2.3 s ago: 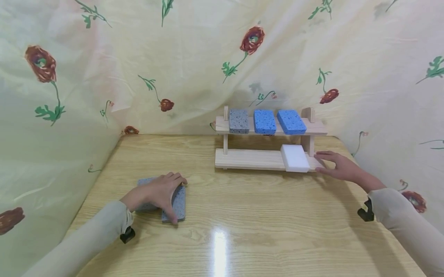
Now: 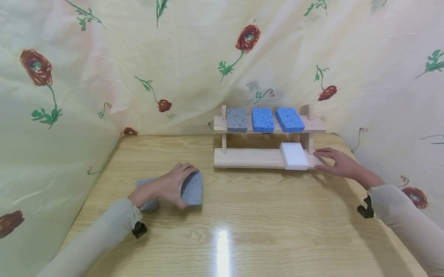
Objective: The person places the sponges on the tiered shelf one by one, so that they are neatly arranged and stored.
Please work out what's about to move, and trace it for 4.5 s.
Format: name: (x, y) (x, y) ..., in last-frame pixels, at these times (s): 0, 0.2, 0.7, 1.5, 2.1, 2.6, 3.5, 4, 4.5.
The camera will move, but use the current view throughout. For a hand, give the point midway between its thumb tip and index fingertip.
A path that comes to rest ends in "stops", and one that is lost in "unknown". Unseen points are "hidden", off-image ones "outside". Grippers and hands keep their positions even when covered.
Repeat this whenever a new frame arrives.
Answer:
gray speckled sponge: (191, 189) (196, 184) (216, 174) (242, 163) (257, 159) (262, 157) (267, 156) stops
left hand: (201, 187) (206, 182) (225, 172) (251, 162) (265, 158) (271, 155) (275, 155) stops

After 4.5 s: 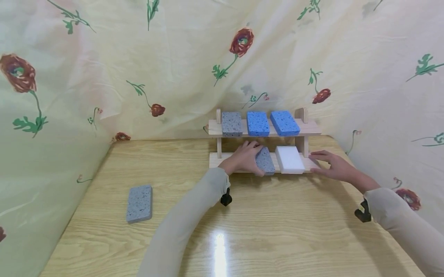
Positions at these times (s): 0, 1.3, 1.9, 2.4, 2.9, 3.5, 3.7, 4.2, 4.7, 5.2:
left hand: (272, 159) (271, 158) (271, 158) (269, 158) (262, 162) (248, 168) (242, 168) (221, 170) (199, 179) (180, 185)

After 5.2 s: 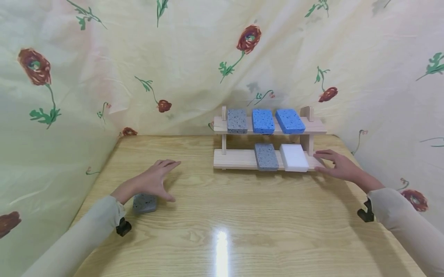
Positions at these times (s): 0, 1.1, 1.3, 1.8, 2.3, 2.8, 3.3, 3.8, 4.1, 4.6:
gray speckled sponge: (146, 196) (146, 196) (146, 196) (145, 196) (146, 196) (149, 194) (153, 192) (157, 190) (162, 187) (172, 181)
left hand: (185, 180) (164, 190) (163, 192) (161, 194) (160, 194) (163, 193) (166, 191) (170, 187) (174, 185) (185, 178)

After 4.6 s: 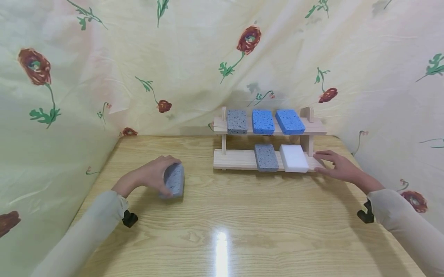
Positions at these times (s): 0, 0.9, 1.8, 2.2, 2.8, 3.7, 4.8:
gray speckled sponge: (172, 181) (190, 172) (213, 165) (220, 164) (229, 162) (238, 160) (240, 159)
left hand: (184, 178) (202, 168) (226, 162) (232, 161) (241, 161) (250, 160) (253, 157)

